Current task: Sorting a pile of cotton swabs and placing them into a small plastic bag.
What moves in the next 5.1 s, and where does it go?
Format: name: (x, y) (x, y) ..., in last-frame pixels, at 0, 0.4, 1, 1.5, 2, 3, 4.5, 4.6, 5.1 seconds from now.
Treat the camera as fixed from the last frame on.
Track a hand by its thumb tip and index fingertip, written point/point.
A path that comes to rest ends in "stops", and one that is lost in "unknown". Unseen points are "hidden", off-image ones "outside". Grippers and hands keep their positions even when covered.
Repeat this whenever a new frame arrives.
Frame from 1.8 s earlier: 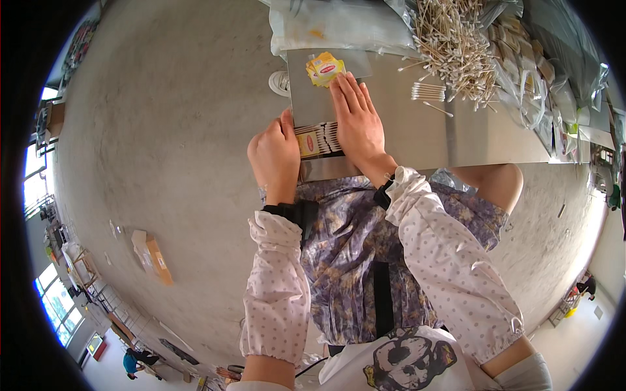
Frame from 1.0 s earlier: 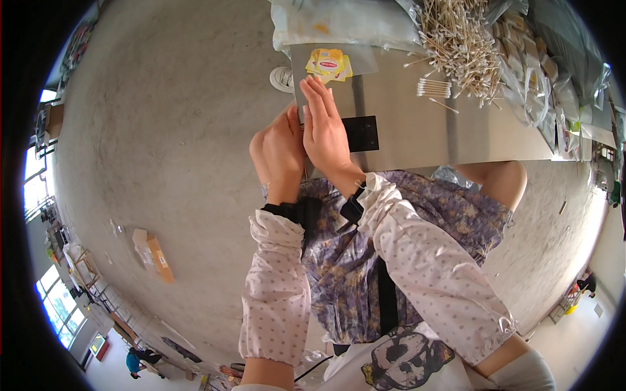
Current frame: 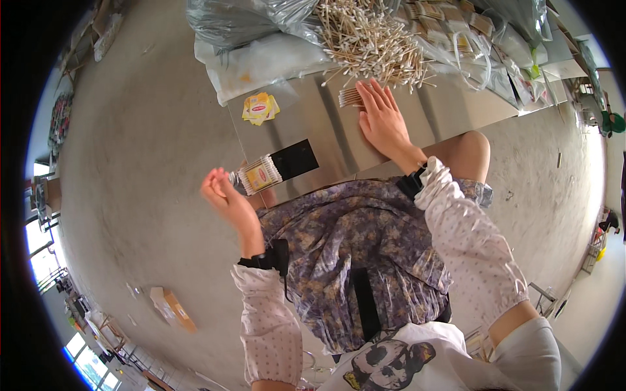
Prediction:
bunch of cotton swabs: (353, 97) (360, 119) (366, 115) (340, 136) (339, 136) (343, 133) stops
left hand: (218, 175)/(216, 172) (344, 143)/(337, 111) (354, 123)/(349, 91) (334, 148)/(340, 133) (333, 144)/(333, 132) (333, 146)/(330, 129) (337, 147)/(333, 129) (335, 146)/(331, 128) (336, 145)/(335, 137)
right hand: (363, 112)/(357, 84) (364, 127)/(360, 98) (368, 123)/(368, 92) (376, 92)/(381, 72) (352, 128)/(346, 115) (342, 107)/(339, 107) (396, 113)/(383, 100) (394, 114)/(381, 101) (379, 118)/(375, 117)

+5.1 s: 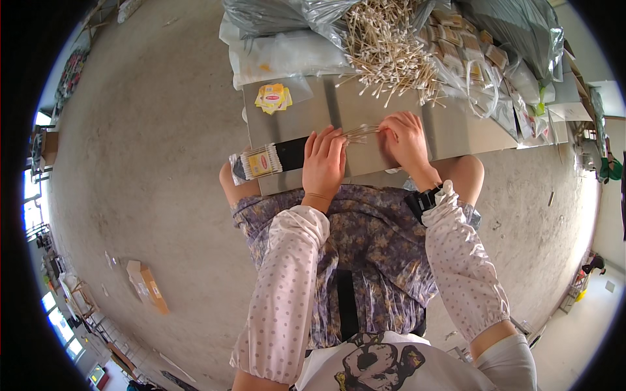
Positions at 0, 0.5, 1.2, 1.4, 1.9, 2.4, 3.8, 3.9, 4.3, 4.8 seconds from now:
left hand: (342, 146)/(343, 138) (342, 143)/(343, 135) (342, 147)/(344, 133) (348, 153)/(341, 124) (365, 163)/(335, 125) (365, 152)/(335, 113) (373, 147)/(343, 112) (354, 139)/(321, 110) (304, 132)/(301, 116) (298, 128)/(292, 113)
right hand: (387, 128)/(383, 127) (379, 119)/(374, 118) (366, 116)/(361, 116) (360, 131)/(353, 130) (391, 135)/(389, 133) (391, 139)/(389, 136) (390, 116)/(386, 109) (400, 114)/(394, 106) (390, 116)/(382, 105) (386, 108)/(378, 96)

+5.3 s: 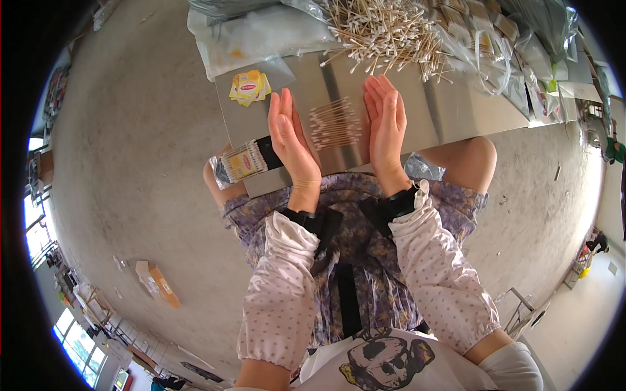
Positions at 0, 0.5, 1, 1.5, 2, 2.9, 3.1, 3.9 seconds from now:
left hand: (273, 116)/(275, 94) (279, 111)/(279, 89) (284, 107)/(292, 86) (279, 121)/(285, 97) (354, 142)/(321, 100) (362, 143)/(324, 100) stops

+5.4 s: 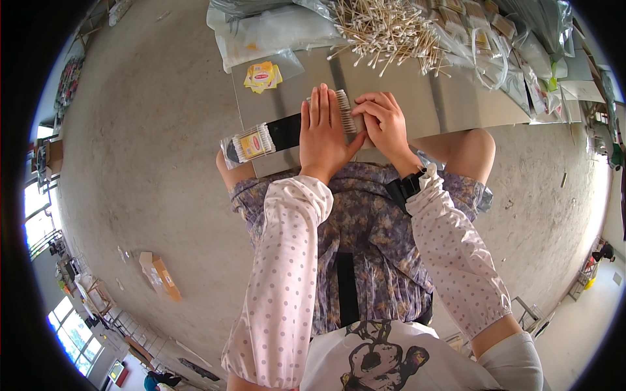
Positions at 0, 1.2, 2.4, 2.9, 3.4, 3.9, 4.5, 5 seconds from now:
bunch of cotton swabs: (341, 112) (340, 112) (346, 119) (338, 123) stops
left hand: (363, 130)/(330, 90) (362, 130)/(330, 90) (368, 133)/(334, 92) (349, 134)/(317, 97) (332, 131)/(309, 97) (325, 133)/(306, 99) stops
right hand: (366, 111)/(356, 112) (364, 109)/(353, 105) (345, 97)/(341, 93) (381, 80)/(380, 73) (344, 103)/(336, 101) (358, 107)/(351, 103) (350, 106)/(349, 102) (348, 105)/(349, 101)

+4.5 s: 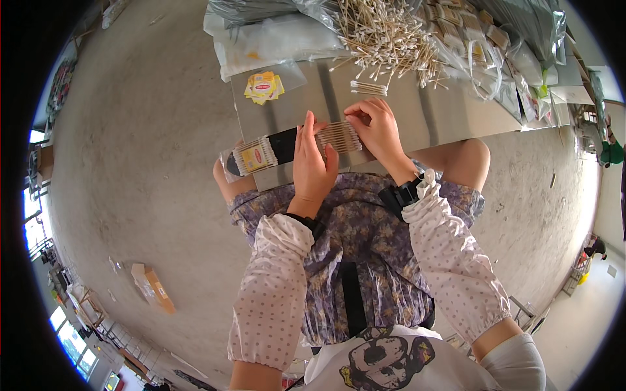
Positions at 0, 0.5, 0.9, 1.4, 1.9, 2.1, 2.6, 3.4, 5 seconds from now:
bunch of cotton swabs: (338, 137) (339, 136) (339, 136) (340, 137) (335, 140) (331, 140) (298, 143) (290, 147) hidden
left hand: (327, 145)/(309, 111) (328, 144)/(309, 110) (326, 144)/(307, 111) (327, 144)/(309, 111) (286, 164)/(272, 147) (283, 163)/(271, 147) (268, 144)/(260, 126) (264, 133)/(268, 113) (232, 140)/(222, 135)
right hand: (350, 117)/(350, 113) (348, 116)/(349, 112) (349, 116)/(350, 112) (352, 116)/(352, 111) (343, 103)/(352, 82) (335, 110)/(337, 84) (305, 116)/(300, 89) (292, 121)/(290, 94) (343, 106)/(346, 82)

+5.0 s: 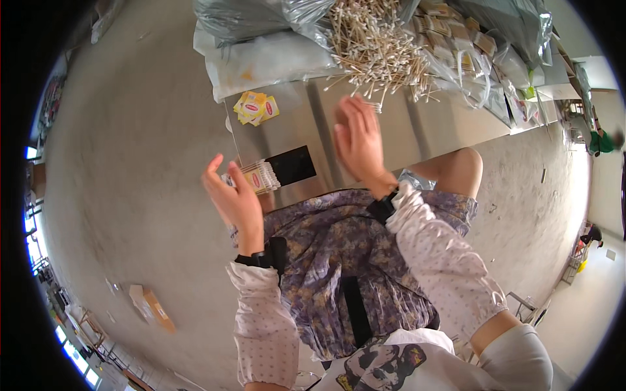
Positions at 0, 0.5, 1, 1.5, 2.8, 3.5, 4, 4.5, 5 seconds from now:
small bunch of cotton swabs: (374, 106) (352, 141) (351, 144) (346, 132) (338, 141) (347, 140) (343, 138) stops
left hand: (231, 162)/(219, 157) (342, 150)/(347, 127) (342, 151)/(344, 140) (346, 151)/(339, 128) (299, 145)/(302, 131) (335, 151)/(336, 135) (331, 149)/(332, 136) (326, 151)/(329, 141) (322, 151)/(325, 142)
right hand: (339, 124)/(342, 100) (357, 149)/(355, 127) (402, 89)/(410, 82) (364, 138)/(359, 132) (349, 147)/(344, 135) (361, 147)/(354, 127) (360, 138)/(355, 128) (361, 138)/(356, 130) (364, 137)/(360, 128)

